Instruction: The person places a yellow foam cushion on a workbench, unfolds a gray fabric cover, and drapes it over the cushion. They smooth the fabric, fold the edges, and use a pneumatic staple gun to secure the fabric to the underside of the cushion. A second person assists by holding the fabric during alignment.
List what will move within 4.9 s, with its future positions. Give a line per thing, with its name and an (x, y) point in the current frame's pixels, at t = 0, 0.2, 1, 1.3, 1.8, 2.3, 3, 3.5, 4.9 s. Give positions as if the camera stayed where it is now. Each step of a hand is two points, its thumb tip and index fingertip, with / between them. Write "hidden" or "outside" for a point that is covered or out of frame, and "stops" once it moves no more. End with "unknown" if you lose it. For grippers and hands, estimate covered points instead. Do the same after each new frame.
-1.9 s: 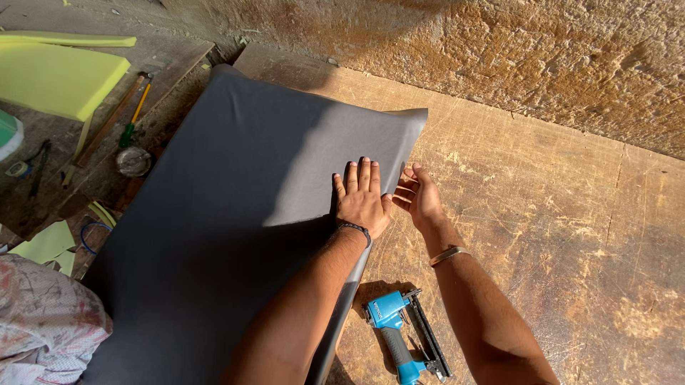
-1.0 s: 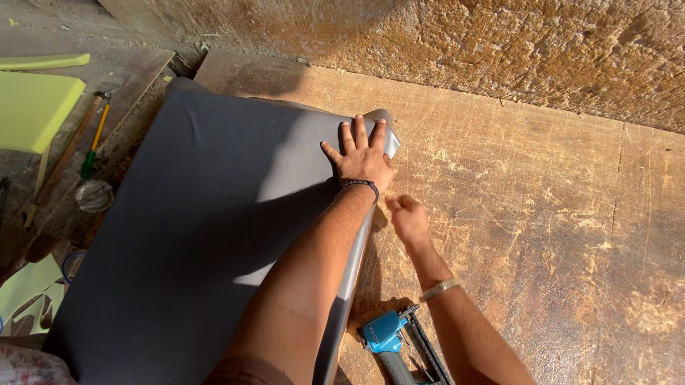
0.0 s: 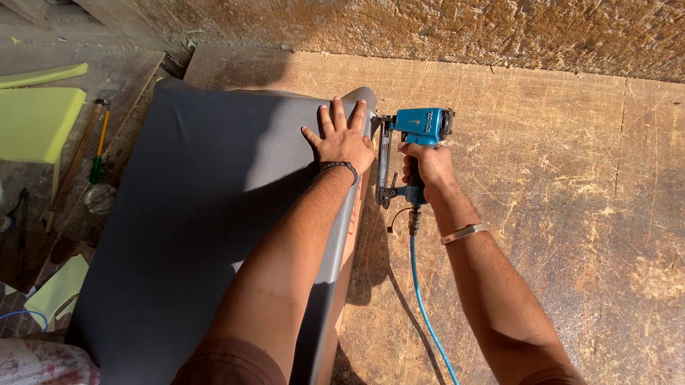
blue pneumatic staple gun: (414, 144) (407, 146) (394, 220) (389, 254) (382, 302) (364, 363) (395, 344) outside outside
gray fabric cover: (219, 235) (219, 235) (230, 260) (229, 265) (229, 263) (223, 287) (208, 286) stops
left hand: (366, 141)/(360, 100) (364, 143)/(360, 100) (344, 231)/(336, 192) (340, 240)/(329, 200) (328, 294)/(313, 253) (310, 358)/(296, 318) (279, 382)/(257, 345) (261, 377)/(234, 338) (250, 324)/(219, 301)
right hand: (403, 149)/(406, 155) (396, 148)/(396, 152) (384, 216)/(389, 222) (378, 246)/(385, 253) (367, 288)/(373, 295) (355, 347)/(361, 350) (394, 350)/(397, 307) outside/(277, 375) (255, 322)/(258, 267)

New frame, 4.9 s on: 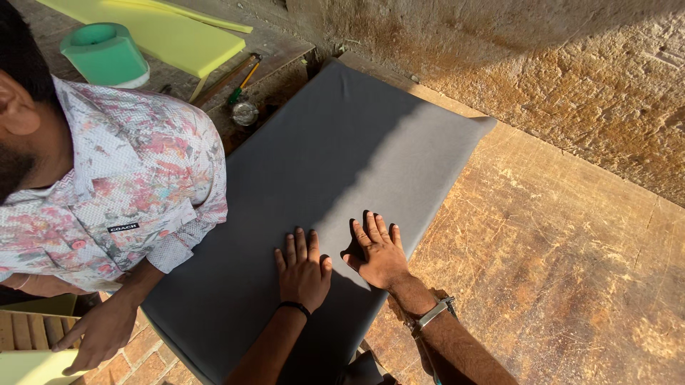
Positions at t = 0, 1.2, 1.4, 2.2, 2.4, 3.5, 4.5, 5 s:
left hand: (330, 257)/(312, 231) (342, 196)/(325, 174) (341, 193)/(323, 172) (336, 249)/(321, 223) (339, 265)/(321, 238) (326, 213)/(301, 191) (321, 214)/(297, 194) (381, 227)/(364, 199)
right hand: (343, 254)/(356, 218) (348, 196)/(360, 172) (346, 223)/(355, 195) (340, 240)/(350, 208) (341, 240)/(351, 208) (350, 267)/(359, 233) (383, 214)/(434, 197) (396, 196)/(428, 178)

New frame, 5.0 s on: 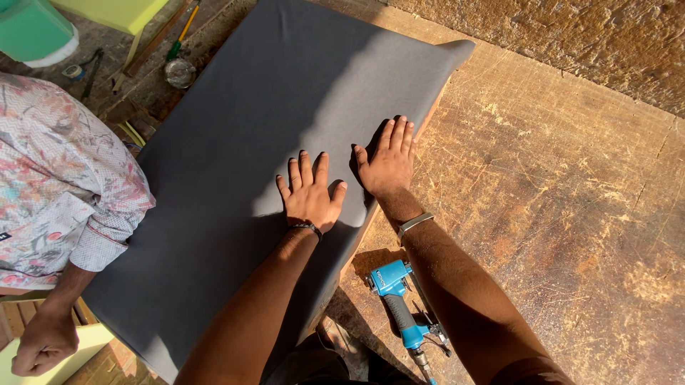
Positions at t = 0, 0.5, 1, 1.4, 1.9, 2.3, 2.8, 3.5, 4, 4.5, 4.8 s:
blue pneumatic staple gun: (401, 302) (401, 302) (401, 302) (401, 302) (401, 302) (401, 302) (401, 302) (401, 302) (403, 291) (404, 279) (383, 310)
gray fabric cover: (278, 171) (278, 171) (278, 171) (258, 206) (261, 213) (254, 218) (254, 219) (254, 215) (253, 221) (254, 210) (259, 214)
left hand: (341, 185)/(319, 156) (337, 185)/(324, 155) (295, 274)/(283, 244) (299, 302)/(290, 262) (291, 344)/(290, 301) outside/(262, 338) (293, 377)/(277, 338) (280, 364)/(272, 320) (284, 357)/(260, 306) (300, 306)/(279, 268) (296, 286)/(276, 251)
right hand: (355, 148)/(393, 121) (326, 237)/(343, 201) (326, 231)/(341, 194) (341, 343)/(334, 318) (357, 329)/(358, 319) (353, 320)/(354, 311) (351, 317)/(347, 310) (378, 317)/(375, 307) (404, 320)/(413, 292) (398, 286)/(420, 262) (374, 294)/(379, 295)

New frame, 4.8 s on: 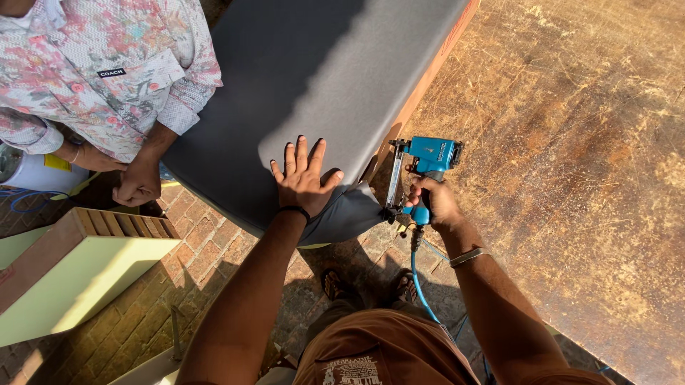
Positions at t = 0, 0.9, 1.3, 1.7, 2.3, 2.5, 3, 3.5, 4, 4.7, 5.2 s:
blue pneumatic staple gun: (424, 173) (354, 99) (345, 69) (325, 71) stops
gray fabric cover: (316, 80) (292, 60) (292, 60) (292, 60) (292, 60) (292, 60) (292, 60) (292, 60) (292, 60) (292, 60) (264, 95)
left hand: (340, 172)/(321, 142) (344, 168)/(322, 132) (336, 134)/(318, 99) (338, 102)/(333, 75) (330, 118)/(325, 91) (320, 127)/(315, 101) (311, 142)/(305, 116) (313, 134)/(307, 107) (312, 131)/(305, 107) (305, 130)/(299, 107) (306, 185)/(290, 155)
right hand: (412, 180)/(415, 182) (370, 136)/(361, 101) (370, 110)/(363, 77) (320, 171)/(343, 140) (314, 142)/(344, 111) (313, 140)/(341, 106) (311, 136)/(340, 100) (313, 136)/(340, 101) (322, 158)/(339, 123) (314, 175)/(333, 140) (341, 214)/(356, 178)

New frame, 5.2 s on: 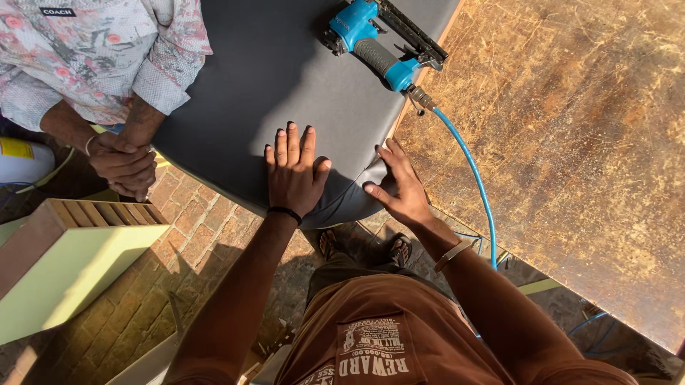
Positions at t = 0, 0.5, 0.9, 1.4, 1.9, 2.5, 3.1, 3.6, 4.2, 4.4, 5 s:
gray fabric cover: (300, 64) (277, 77) (265, 99) (268, 87) (274, 73) (276, 57) (295, 40) (302, 40) (302, 45) (301, 41) (306, 23)
left hand: (326, 160)/(308, 129) (313, 159)/(295, 127) (314, 222)/(306, 170) (333, 215)/(318, 157) (355, 181)/(346, 129) (307, 160)/(279, 124) (367, 188)/(368, 176) (373, 182)/(371, 172) (364, 191)/(359, 128) (370, 181)/(364, 119) (372, 173)/(366, 114)
right hand: (367, 188)/(379, 151) (346, 196)/(349, 194) (344, 187)/(349, 187) (356, 199)/(368, 202) (389, 127)/(379, 154) (389, 115)/(370, 135) (419, 144)/(402, 164) (409, 143)/(389, 155) (401, 132)/(389, 145) (404, 130)/(388, 145) (394, 149)/(380, 159)

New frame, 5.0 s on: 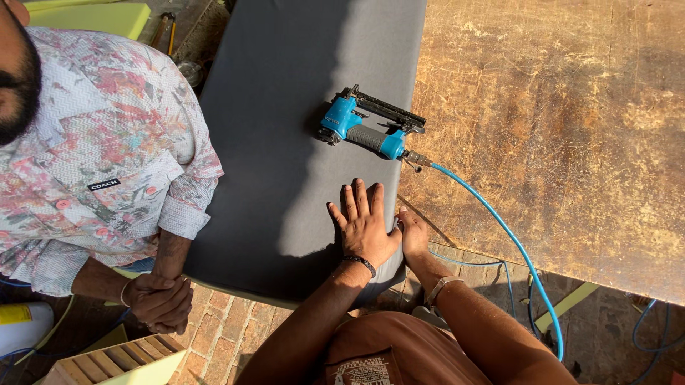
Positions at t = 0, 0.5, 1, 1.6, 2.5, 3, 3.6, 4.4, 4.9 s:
left hand: (396, 231)/(375, 183) (378, 208)/(349, 170) (365, 179)/(335, 150) (335, 177)/(340, 167) (342, 180)/(349, 178) (341, 179)/(342, 174) (358, 190)/(357, 180) (381, 231)/(381, 217) (387, 230)/(373, 204)
right hand: (404, 205)/(394, 217) (399, 192)/(386, 205) (393, 204)/(396, 204) (334, 225)/(344, 184) (335, 227)/(349, 184) (334, 227)/(348, 181) (351, 236)/(348, 206) (397, 234)/(428, 221) (394, 232)/(420, 215)

